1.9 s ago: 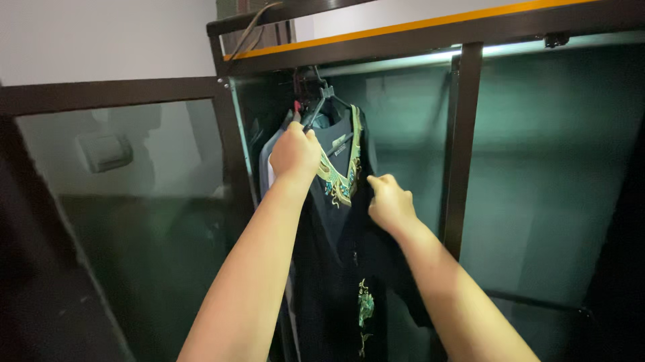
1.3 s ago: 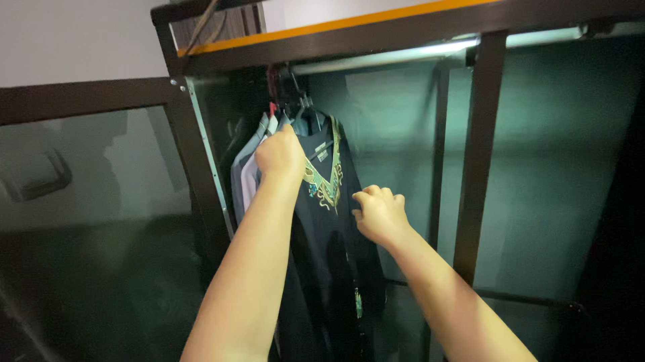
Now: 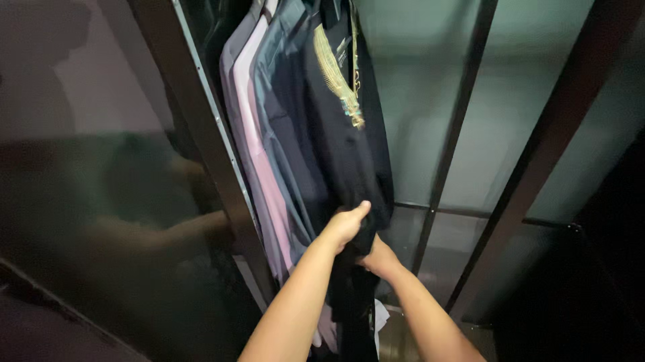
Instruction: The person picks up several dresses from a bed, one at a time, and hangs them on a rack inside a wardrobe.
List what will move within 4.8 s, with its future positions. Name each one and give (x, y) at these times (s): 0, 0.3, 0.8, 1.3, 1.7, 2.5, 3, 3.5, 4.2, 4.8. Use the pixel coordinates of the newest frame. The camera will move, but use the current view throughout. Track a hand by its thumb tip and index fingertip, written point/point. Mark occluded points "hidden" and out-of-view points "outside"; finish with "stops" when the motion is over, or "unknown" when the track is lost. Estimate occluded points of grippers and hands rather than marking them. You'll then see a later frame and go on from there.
black dress with gold embroidery on hanger: (358, 191) (383, 204) (362, 194) (356, 211) (346, 198) (335, 186) (349, 200) (349, 200) (349, 200) hidden
left hand: (365, 202)/(362, 208) (364, 212)/(338, 196) (335, 245)/(323, 226) (357, 183)/(308, 142) (330, 28)/(305, 19) outside outside unknown
right hand: (354, 261)/(362, 233) (448, 225)/(445, 224) (402, 258)/(415, 252) (384, 222)/(388, 207) (365, 144)/(377, 103) (366, 61)/outside outside unknown

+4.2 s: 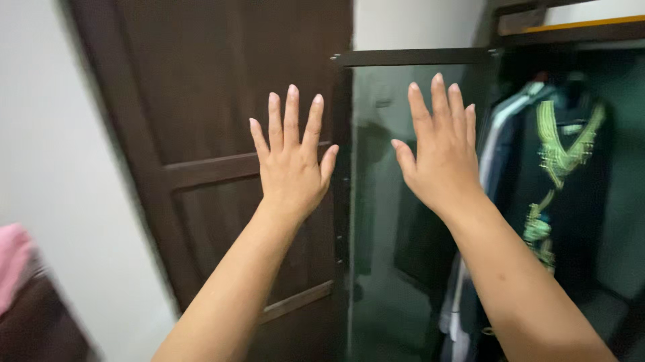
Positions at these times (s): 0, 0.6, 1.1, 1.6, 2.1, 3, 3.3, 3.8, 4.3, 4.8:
left hand: (336, 150)/(319, 99) (210, 266)/(163, 214) outside unknown
right hand: (397, 146)/(415, 88) (275, 253)/(277, 192) outside unknown

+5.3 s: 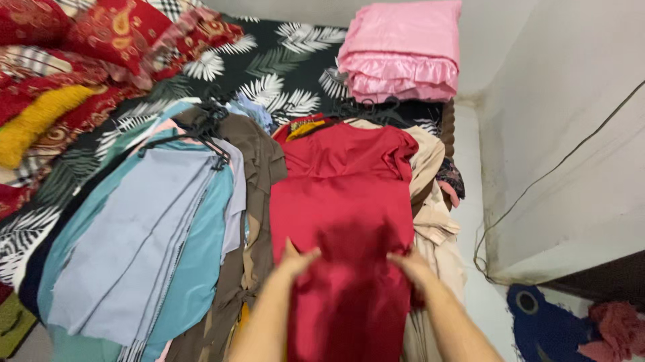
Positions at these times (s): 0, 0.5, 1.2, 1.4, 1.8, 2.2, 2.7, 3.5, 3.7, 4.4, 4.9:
red satin dress on hanger: (348, 226) (363, 225) (365, 228) (372, 228) (366, 232) (366, 231) (368, 233) (349, 236) (346, 236) (319, 239) (324, 243)
left hand: (321, 252)/(283, 235) (309, 212)/(303, 210) (335, 206)/(308, 182) (360, 223)/(344, 180) (349, 241)/(345, 244) (352, 234)/(345, 208) (366, 252)/(364, 239) (351, 228)/(335, 194) (331, 237)/(331, 233) (296, 193)/(281, 176) (337, 232)/(334, 227)
right hand: (389, 258)/(397, 244) (425, 226)/(425, 224) (419, 232)/(445, 222) (406, 236)/(443, 205) (400, 254)/(405, 255) (405, 230)/(423, 213) (399, 268)/(397, 255) (411, 252)/(413, 240) (414, 254)/(417, 244) (363, 237)/(365, 220) (385, 274)/(387, 261)

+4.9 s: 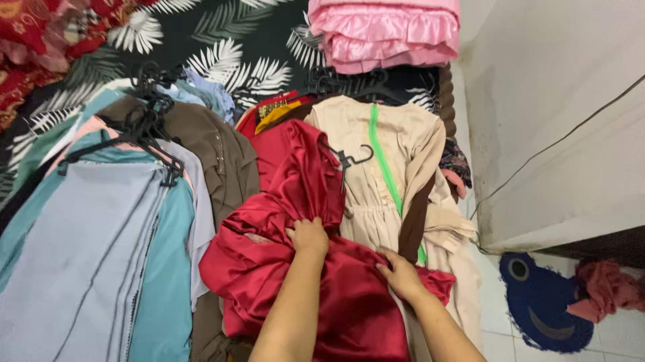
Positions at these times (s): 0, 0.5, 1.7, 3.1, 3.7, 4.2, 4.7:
red satin dress on hanger: (307, 241) (306, 259) (265, 274) (328, 223) (336, 295) (323, 298) (323, 294)
left hand: (321, 226)/(316, 220) (258, 193)/(270, 185) (193, 261)/(190, 253) (122, 2)/outside (286, 297)/(295, 281) (297, 304)/(279, 281) (290, 256)/(277, 247)
right hand: (378, 266)/(379, 251) (380, 234)/(378, 221) (288, 273)/(285, 242) (522, 71)/(553, 48) (391, 281)/(399, 256) (353, 261)/(356, 233) (364, 250)/(364, 246)

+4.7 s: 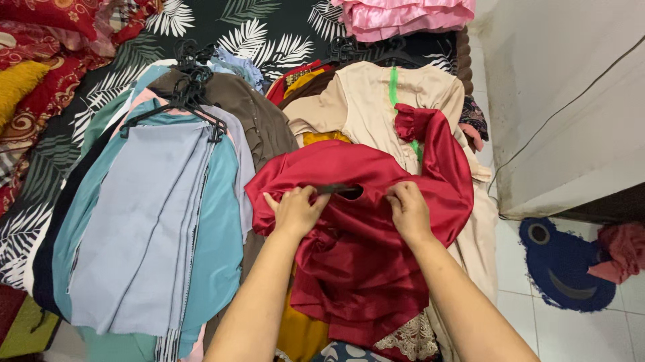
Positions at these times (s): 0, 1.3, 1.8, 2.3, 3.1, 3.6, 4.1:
red satin dress on hanger: (355, 233) (372, 200) (402, 177) (423, 166) (451, 169) (482, 165) (598, 273)
left hand: (327, 200)/(315, 195) (352, 77)/(335, 88) outside/(379, 0) outside/(377, 18) outside outside outside
right hand: (391, 198)/(390, 194) (471, 127)/(474, 114) (534, 49)/(537, 43) outside outside outside unknown

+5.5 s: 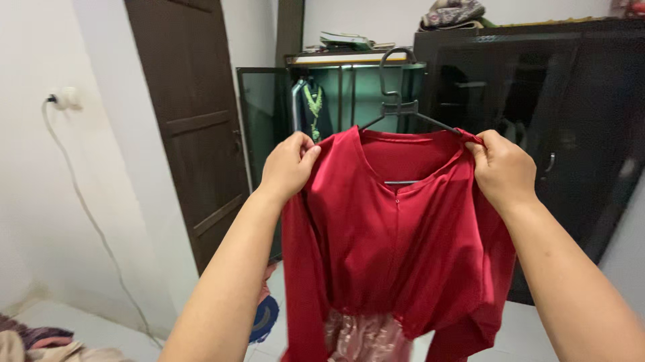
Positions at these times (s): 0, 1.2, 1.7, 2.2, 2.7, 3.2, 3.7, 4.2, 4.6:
red satin dress on hanger: (388, 292) (414, 283) (374, 276) (377, 278) (388, 265) (368, 225) (354, 191) (340, 158) (337, 149)
left hand: (317, 148)/(309, 150) (376, 156)/(369, 160) (354, 141)/(345, 144) (297, 160)/(301, 161) (336, 160)/(331, 153) (329, 122)/(323, 130) (307, 103)/(301, 110) (311, 89)/(306, 93) (313, 90)/(309, 93)
right hand: (469, 142)/(473, 145) (479, 157)/(477, 153) (440, 164)/(446, 167) (454, 144)/(461, 151) (450, 143)/(459, 147) (411, 216)/(416, 203) (398, 145)/(407, 129) (378, 95)/(381, 97) (371, 93)/(377, 97)

